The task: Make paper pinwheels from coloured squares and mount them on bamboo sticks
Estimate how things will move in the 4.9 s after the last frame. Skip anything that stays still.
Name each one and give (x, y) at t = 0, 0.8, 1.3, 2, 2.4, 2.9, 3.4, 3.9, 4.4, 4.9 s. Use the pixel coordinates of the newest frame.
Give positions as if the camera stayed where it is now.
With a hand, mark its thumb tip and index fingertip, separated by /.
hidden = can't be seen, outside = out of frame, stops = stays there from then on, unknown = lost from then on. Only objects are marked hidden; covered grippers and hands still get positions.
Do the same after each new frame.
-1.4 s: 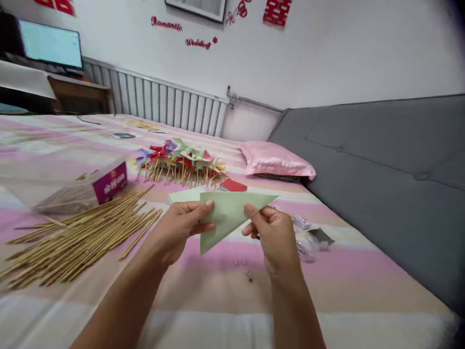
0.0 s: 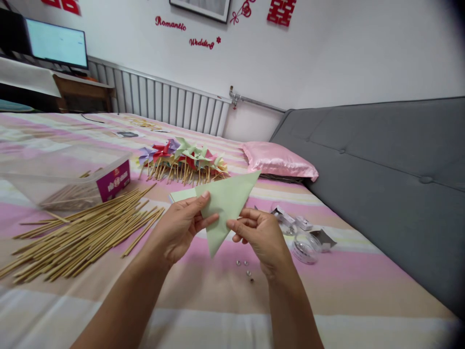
light green paper square: (225, 204) (206, 186) (234, 200) (221, 238) (214, 245) (209, 236) (188, 216) (215, 239) (220, 248) (227, 205)
left hand: (209, 194)/(215, 200) (185, 183)/(187, 182) (218, 195)/(222, 199) (229, 227)/(226, 222) (227, 227)/(225, 223) (220, 216)/(214, 212) (190, 195)/(182, 193) (231, 220)/(225, 216) (191, 192)/(188, 196) (225, 233)/(233, 211)
right hand: (227, 220)/(229, 219) (208, 248)/(210, 231) (241, 205)/(240, 208) (232, 230)/(231, 240) (228, 237)/(224, 247) (229, 237)/(227, 245) (247, 230)/(247, 239) (230, 230)/(229, 237) (234, 238)/(235, 244) (240, 207)/(237, 213)

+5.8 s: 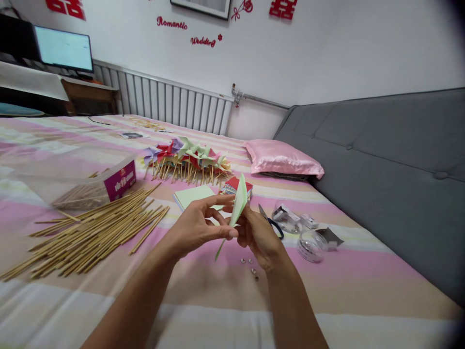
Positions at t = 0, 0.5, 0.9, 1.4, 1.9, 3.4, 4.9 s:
light green paper square: (237, 207) (234, 211) (221, 208) (216, 209) (219, 213) (239, 192) (228, 187)
left hand: (241, 236)/(238, 201) (234, 224)/(240, 212) (228, 217)/(233, 213) (214, 211)/(213, 216) (213, 207)/(213, 204) (190, 200)/(206, 189) (215, 192)/(209, 177)
right hand: (242, 197)/(224, 210) (242, 198)/(223, 210) (245, 195)/(224, 208) (248, 212)/(246, 186) (248, 222)/(238, 225) (258, 209)/(259, 213) (250, 205)/(261, 218)

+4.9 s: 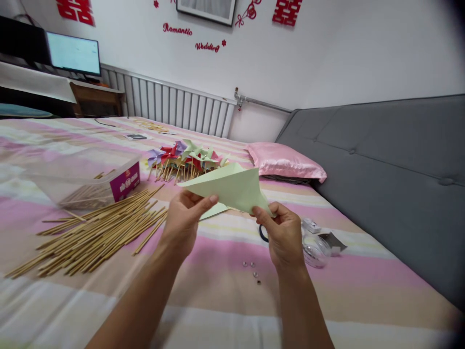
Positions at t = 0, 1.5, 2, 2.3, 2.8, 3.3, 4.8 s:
light green paper square: (232, 190) (231, 213) (232, 212) (229, 206) (206, 234) outside (201, 327)
left hand: (220, 195)/(214, 180) (249, 216)/(246, 210) (246, 211)/(243, 209) (236, 205)/(236, 203) (179, 283)/(148, 241) outside (169, 317)/(158, 339)
right hand: (254, 208)/(264, 221) (257, 207)/(257, 211) (256, 206)/(257, 211) (233, 224)/(237, 209) (223, 252)/(221, 256) outside (236, 335)/(237, 347)

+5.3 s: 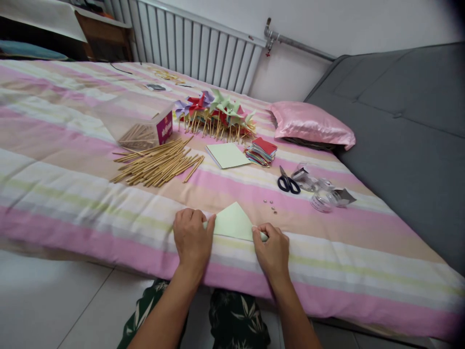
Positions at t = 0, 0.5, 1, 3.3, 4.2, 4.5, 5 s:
light green paper square: (234, 223) (231, 220) (233, 225) (252, 212) (276, 188) (278, 188) (278, 192)
left hand: (211, 215)/(206, 221) (251, 259)/(247, 231) (240, 253)/(225, 224) (232, 238)/(201, 214) (282, 198)/(270, 200) (284, 196)/(271, 201) (286, 203)/(270, 202)
right hand: (256, 228)/(257, 235) (256, 229)/(255, 234) (256, 230)/(256, 235) (273, 226)/(264, 239) (280, 202)/(273, 206) (278, 201)/(272, 209) (313, 207)/(303, 217)

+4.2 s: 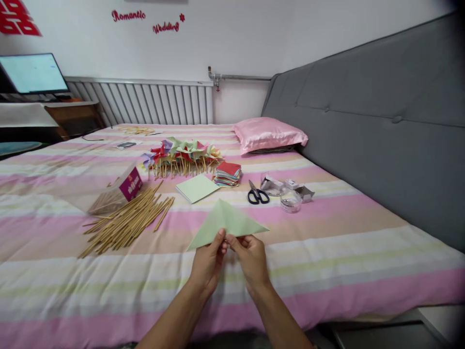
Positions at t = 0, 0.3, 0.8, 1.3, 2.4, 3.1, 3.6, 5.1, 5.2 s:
light green paper square: (224, 221) (229, 219) (227, 224) (230, 225) (223, 225) (218, 248) (209, 268) (210, 243) (212, 246)
left hand: (227, 230)/(222, 233) (231, 227)/(226, 232) (232, 233)/(224, 235) (231, 240)/(225, 239) (191, 232)/(198, 243) (206, 246)/(205, 238) (209, 257)/(211, 249) (200, 240)/(200, 243) (202, 241)/(202, 244)
right hand: (228, 234)/(227, 237) (230, 231)/(230, 239) (259, 228)/(256, 238) (268, 227)/(260, 236) (240, 237)/(239, 244) (227, 247)/(220, 250) (216, 256)/(212, 263) (242, 246)/(233, 233) (229, 254)/(231, 233)

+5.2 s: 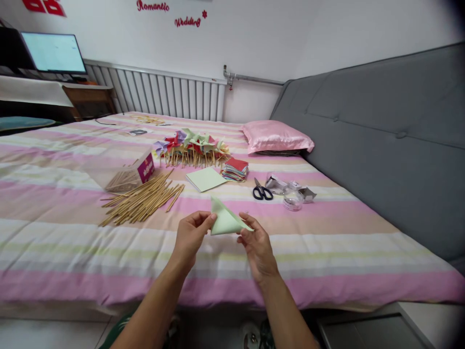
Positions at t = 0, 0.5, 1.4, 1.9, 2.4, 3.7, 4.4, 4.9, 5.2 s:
light green paper square: (226, 221) (229, 222) (236, 213) (240, 211) (240, 223) (234, 215) stops
left hand: (219, 215)/(217, 219) (221, 216)/(221, 221) (231, 225)/(225, 208) (230, 222)/(227, 224) (231, 231)/(226, 232) (228, 213)/(223, 217) stops
right hand: (242, 228)/(242, 214) (237, 227)/(239, 226) (243, 223)/(245, 229) (247, 223)/(249, 229) (250, 221)/(247, 224) (238, 201)/(239, 208) (238, 203)/(236, 209) (240, 203)/(240, 207) (241, 202)/(242, 207)

